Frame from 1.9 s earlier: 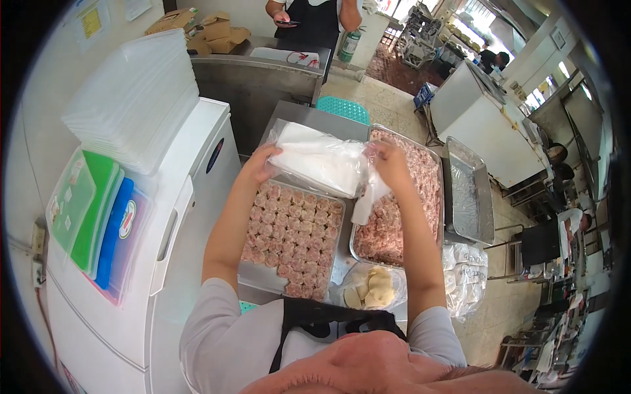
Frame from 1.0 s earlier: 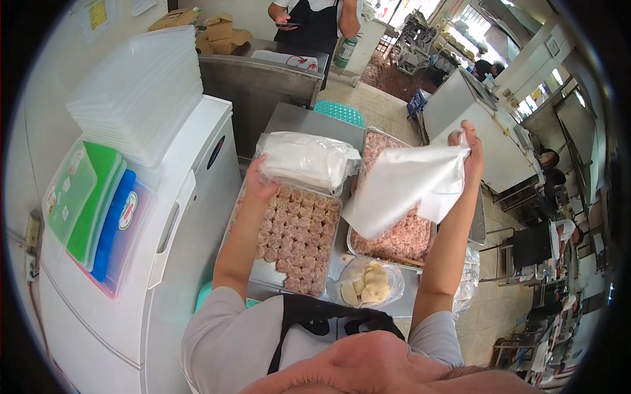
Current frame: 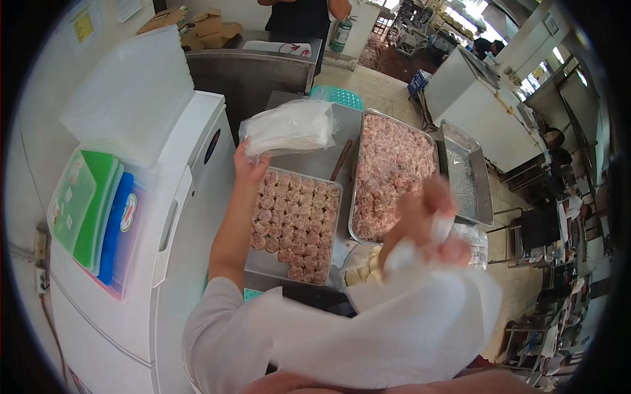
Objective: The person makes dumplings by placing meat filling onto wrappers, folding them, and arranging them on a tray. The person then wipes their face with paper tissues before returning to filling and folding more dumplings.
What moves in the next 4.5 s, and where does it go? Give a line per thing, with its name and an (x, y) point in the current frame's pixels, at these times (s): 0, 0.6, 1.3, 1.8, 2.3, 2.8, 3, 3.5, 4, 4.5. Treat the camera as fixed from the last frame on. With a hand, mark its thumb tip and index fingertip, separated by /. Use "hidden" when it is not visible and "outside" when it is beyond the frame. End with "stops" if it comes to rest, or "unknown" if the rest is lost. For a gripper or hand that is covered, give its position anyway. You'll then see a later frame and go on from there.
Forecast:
plastic pack of white tissues: (289, 128) (278, 109) (255, 81) (125, 53) hidden hidden hidden hidden hidden hidden
white paper tissue: (394, 320) (355, 335) (321, 328) (317, 330) (369, 358) (324, 338) (353, 325) (377, 310) (339, 272) (345, 257)
small clear bag with white sheets: hidden hidden hidden hidden hidden hidden hidden hidden (142, 38) (137, 17)
left hand: (247, 135)/(254, 127) (238, 118)/(243, 113) (208, 86)/(211, 82) (107, 55)/(84, 52) (114, 54)/(95, 49) (114, 65)/(101, 67) (108, 69)/(98, 63) (113, 71)/(104, 64) (137, 46)/(127, 41) (100, 9)/(104, 2)
right hand: (452, 229)/(447, 201) (429, 345)/(364, 354) (406, 357)/(391, 351) (424, 323)/(360, 323) (425, 344)/(377, 359) (386, 346)/(326, 339) (402, 331)/(342, 325) (433, 304)/(372, 312) (405, 275)/(343, 272) (394, 259)/(338, 254)

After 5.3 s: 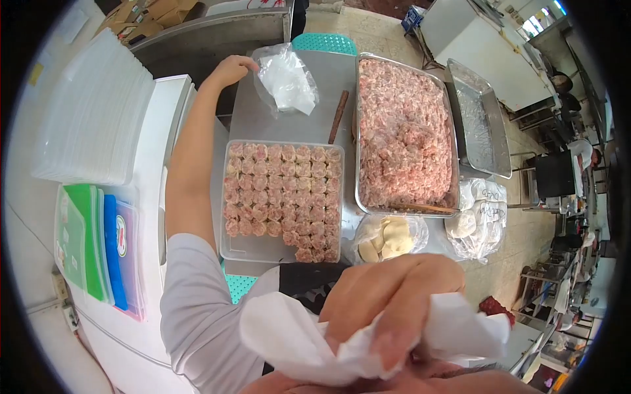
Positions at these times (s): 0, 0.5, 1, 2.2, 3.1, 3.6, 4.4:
white paper tissue: (360, 345) (354, 306) (329, 292) (405, 392) (525, 320) (542, 310) (539, 316)
left hand: (245, 72)/(256, 68) (284, 90)/(277, 66) (274, 96)/(263, 86) (312, 187)/(307, 102) (440, 243)/(428, 218) (405, 243)/(394, 238) (411, 239)/(402, 230)
right hand: (450, 363)/(365, 368) (400, 313)/(349, 317) (380, 288)/(313, 283) (453, 377)/(397, 393) (539, 316)/(523, 329) (555, 303)/(544, 311) (548, 317)/(536, 323)

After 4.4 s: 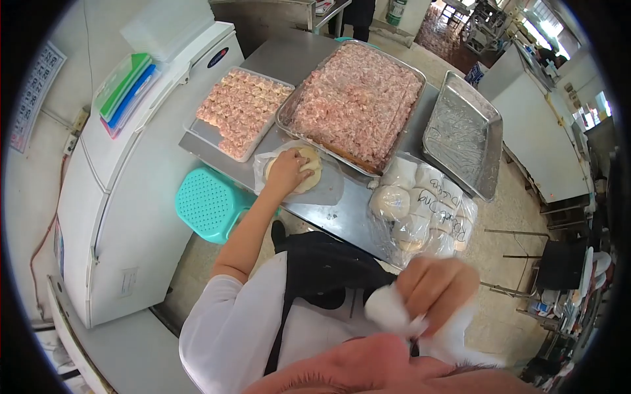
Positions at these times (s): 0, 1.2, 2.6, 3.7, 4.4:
white paper tissue: (414, 323) (188, 252) (282, 269) (297, 255) (272, 255)
right hand: (442, 345)/(401, 338) (202, 304)/(183, 246) (276, 297)/(271, 279) (253, 286)/(254, 252) (194, 287)/(190, 268)

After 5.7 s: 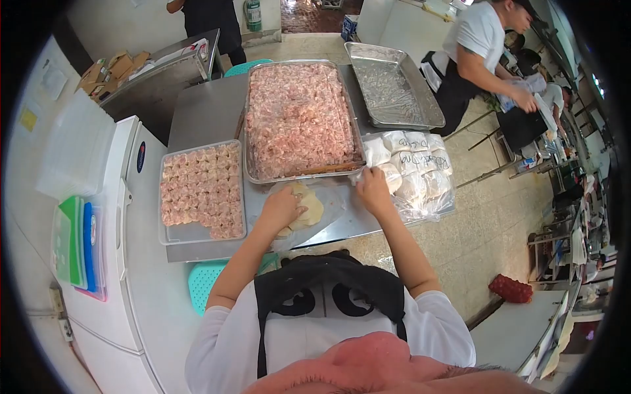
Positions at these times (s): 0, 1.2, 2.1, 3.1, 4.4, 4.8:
white paper tissue: (373, 158) (357, 181) stops
wooden filling spatula: (330, 168) (318, 168) (329, 165) (323, 169) (318, 139) (329, 144)
round dumpling wrapper with meat filling: hidden (290, 190) (283, 178) (255, 181) (296, 133) (282, 143)
left hand: (305, 207)/(299, 196) (289, 197)/(285, 189) (282, 183)/(282, 169) (247, 174)/(249, 167) (264, 124)/(291, 111) (248, 128)/(275, 118)
right hand: (362, 180)/(364, 168) (347, 159)/(346, 156) (353, 154)/(357, 154) (340, 161)/(350, 161) (337, 146)/(331, 145) (352, 144)/(348, 135)

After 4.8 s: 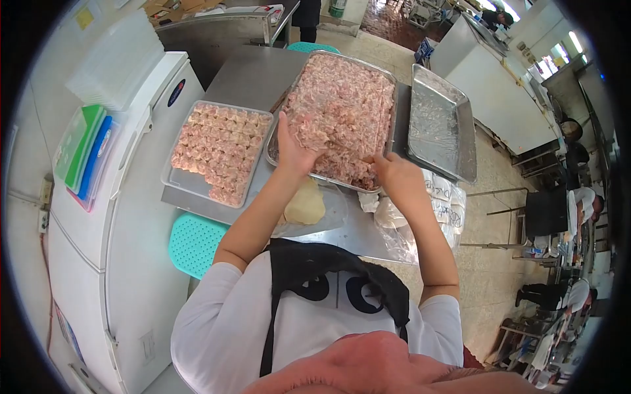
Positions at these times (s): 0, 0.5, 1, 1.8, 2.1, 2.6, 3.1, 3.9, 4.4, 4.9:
wooden filling spatula: (355, 158) (364, 154) (371, 152) (351, 158) (343, 163) (349, 162) (350, 158) (351, 168) (355, 163) (357, 148)
round dumpling wrapper with meat filling: (310, 137) (329, 144) (333, 145) (312, 139) (310, 143) (298, 147) (300, 148) (322, 158) (294, 156) (150, 176)
left hand: (282, 109)/(314, 110) (333, 149)/(329, 114) (334, 165)/(331, 129) (324, 154)/(322, 140) (329, 163)/(329, 149) (319, 158)/(317, 132) (321, 156)/(314, 149) (328, 170)/(322, 153) (313, 165)/(304, 154) (189, 172)/(177, 158)
right hand: (377, 167)/(377, 157) (383, 159)/(376, 159) (387, 160)/(384, 154) (374, 167)/(373, 163) (363, 175)/(358, 167) (373, 172)/(375, 167) (369, 173)/(366, 163) (376, 173)/(374, 165) (377, 167)/(373, 159) (367, 168)/(358, 169)

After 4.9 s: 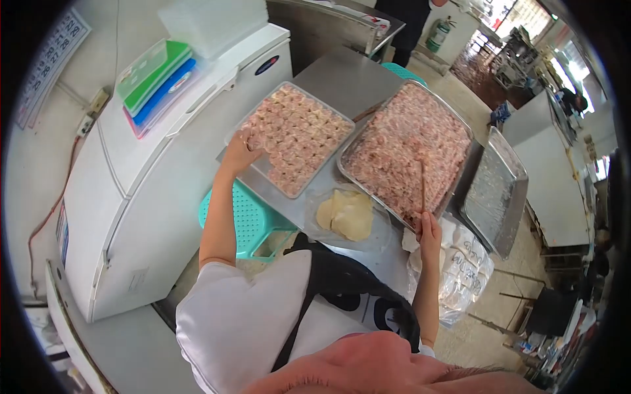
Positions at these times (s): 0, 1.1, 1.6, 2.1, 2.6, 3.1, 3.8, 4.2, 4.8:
wooden filling spatula: (423, 189) (426, 182) (431, 205) (408, 219) (414, 219) (392, 209) (398, 206) (379, 193) (410, 190)
round dumpling wrapper with meat filling: (250, 139) (254, 158) (277, 158) stops
round dumpling wrapper: hidden hidden hidden hidden (361, 204) (357, 207) (355, 196) (362, 198) (382, 168)
left hand: (259, 145)/(252, 127) (259, 159)/(261, 137) (266, 156)/(267, 138) (359, 231)/(364, 221) (364, 204)/(362, 203) (360, 221)/(359, 217) (357, 196)/(356, 189) (363, 201)/(363, 193) (372, 149)/(386, 151)
right hand: (425, 211)/(416, 208) (427, 204)/(416, 204) (439, 203)/(441, 204) (423, 226)/(429, 230) (429, 219)/(436, 223) (408, 219)/(410, 222) (407, 211)/(406, 217) (372, 207)/(372, 203) (413, 192)/(404, 188)

